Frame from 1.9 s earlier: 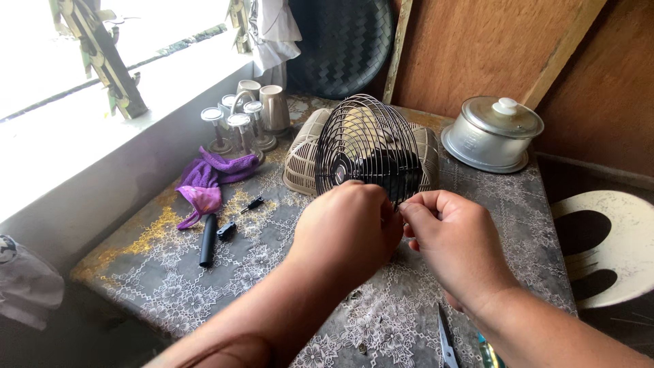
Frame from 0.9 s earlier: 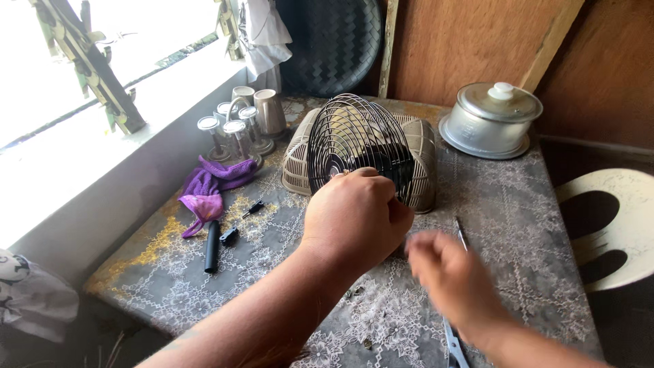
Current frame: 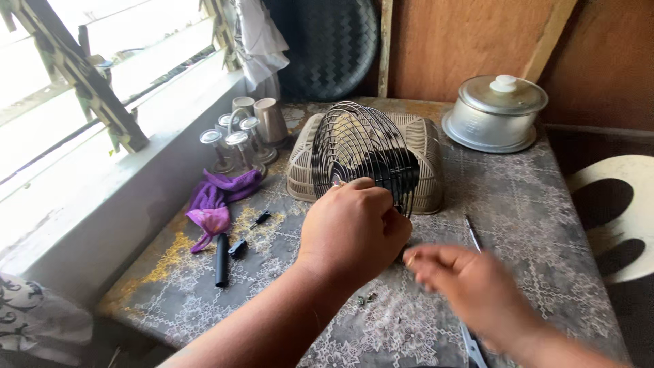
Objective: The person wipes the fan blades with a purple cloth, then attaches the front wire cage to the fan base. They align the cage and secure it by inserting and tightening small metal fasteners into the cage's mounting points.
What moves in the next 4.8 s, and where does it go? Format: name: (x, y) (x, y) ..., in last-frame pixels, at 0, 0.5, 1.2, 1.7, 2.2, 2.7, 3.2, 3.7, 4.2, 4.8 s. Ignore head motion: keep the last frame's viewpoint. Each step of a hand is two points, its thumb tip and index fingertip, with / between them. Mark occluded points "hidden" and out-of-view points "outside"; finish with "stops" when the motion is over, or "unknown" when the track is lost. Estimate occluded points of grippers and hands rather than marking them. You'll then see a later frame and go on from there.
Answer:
small metal clip: (410, 262) (408, 210) hidden hidden hidden (397, 208) stops
right hand: (417, 266)/(409, 259) (412, 217)/(410, 215) (406, 219)/(406, 210) (407, 225)/(406, 210) (409, 219)/(409, 210) (407, 217)/(405, 208) (406, 216)/(405, 210) (400, 214)/(403, 214) (404, 215)/(399, 217) (404, 228)/(403, 216)

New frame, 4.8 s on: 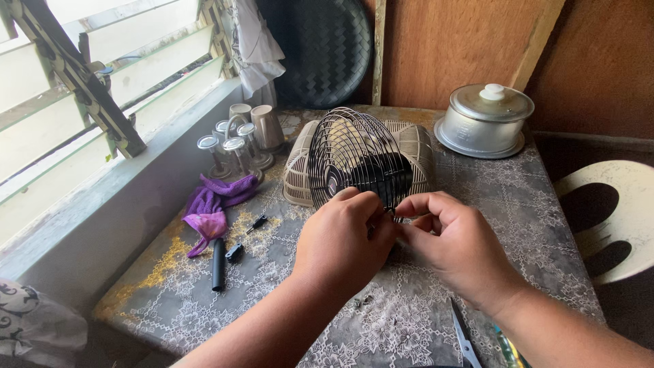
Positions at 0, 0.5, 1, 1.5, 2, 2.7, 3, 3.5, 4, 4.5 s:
black desk fan with wire cage: (359, 166) (358, 166) (358, 166) (359, 167) (358, 172) (360, 187) (360, 187) (364, 192) (354, 194) (351, 190)
small metal clip: (392, 214) (391, 212) (394, 215) (396, 219) (408, 261) (422, 311) (427, 316) hidden hidden hidden
left hand: (389, 227)/(373, 228) (387, 223)/(371, 228) (390, 224)/(370, 231) (392, 230)/(372, 232) (392, 249)/(374, 238) (322, 271)/(334, 269) (310, 241)/(327, 238) (317, 216)/(325, 220) (314, 228)/(321, 239) (319, 235)/(325, 241)
right hand: (398, 229)/(397, 218) (397, 223)/(398, 216) (398, 226)/(396, 217) (414, 217)/(404, 221) (400, 219)/(391, 229) (417, 285)/(412, 290) (423, 287)/(415, 293) (394, 267)/(393, 272) (372, 261)/(378, 267) (368, 259)/(377, 266)

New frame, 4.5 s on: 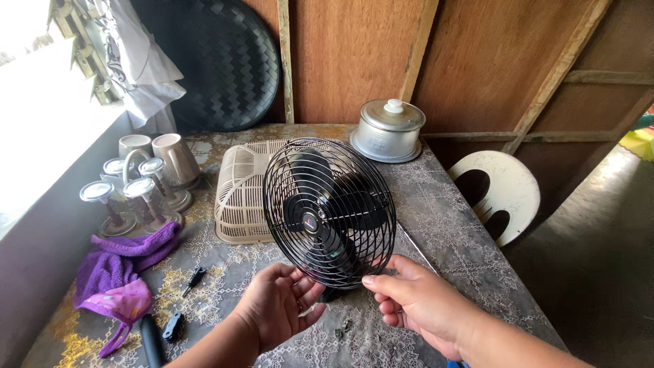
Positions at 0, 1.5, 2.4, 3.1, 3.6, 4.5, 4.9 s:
left hand: (294, 269)/(304, 273) (300, 278)/(310, 270) (300, 275)/(308, 276) (287, 266)/(294, 272) (289, 278)/(302, 293) (339, 309)/(345, 316) (346, 292)/(352, 298)
right hand: (368, 280)/(377, 285) (368, 289)/(365, 293) (381, 303)/(374, 309) (400, 318)/(390, 315) (407, 323)/(390, 315) (417, 242)/(415, 232) (410, 240)/(408, 228)

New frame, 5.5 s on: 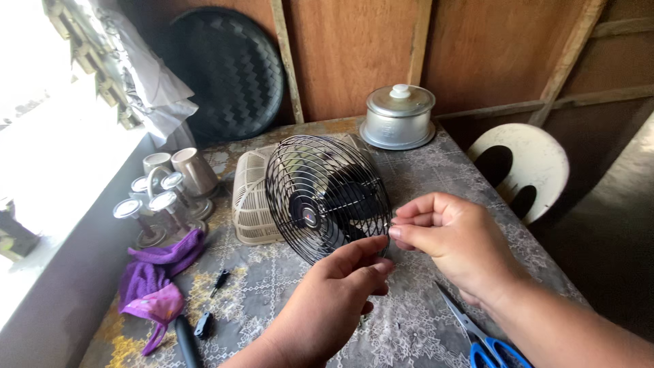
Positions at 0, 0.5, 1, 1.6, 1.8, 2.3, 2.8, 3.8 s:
small metal clip: hidden (397, 222) (392, 203) (389, 213) (389, 210) (395, 218) (392, 215) (394, 230)
left hand: (389, 264)/(388, 246) (396, 259)/(394, 240) (393, 252)/(396, 221) (413, 267)/(409, 237) (429, 271)/(416, 240) (417, 277)/(394, 245) (395, 296)/(396, 276) (372, 294)/(378, 288)
right hand: (399, 226)/(400, 217) (406, 222)/(406, 212) (400, 199)/(402, 195) (396, 210)/(396, 192) (398, 206)/(396, 185) (400, 212)/(408, 188) (397, 218)/(408, 207) (399, 228)/(406, 225)

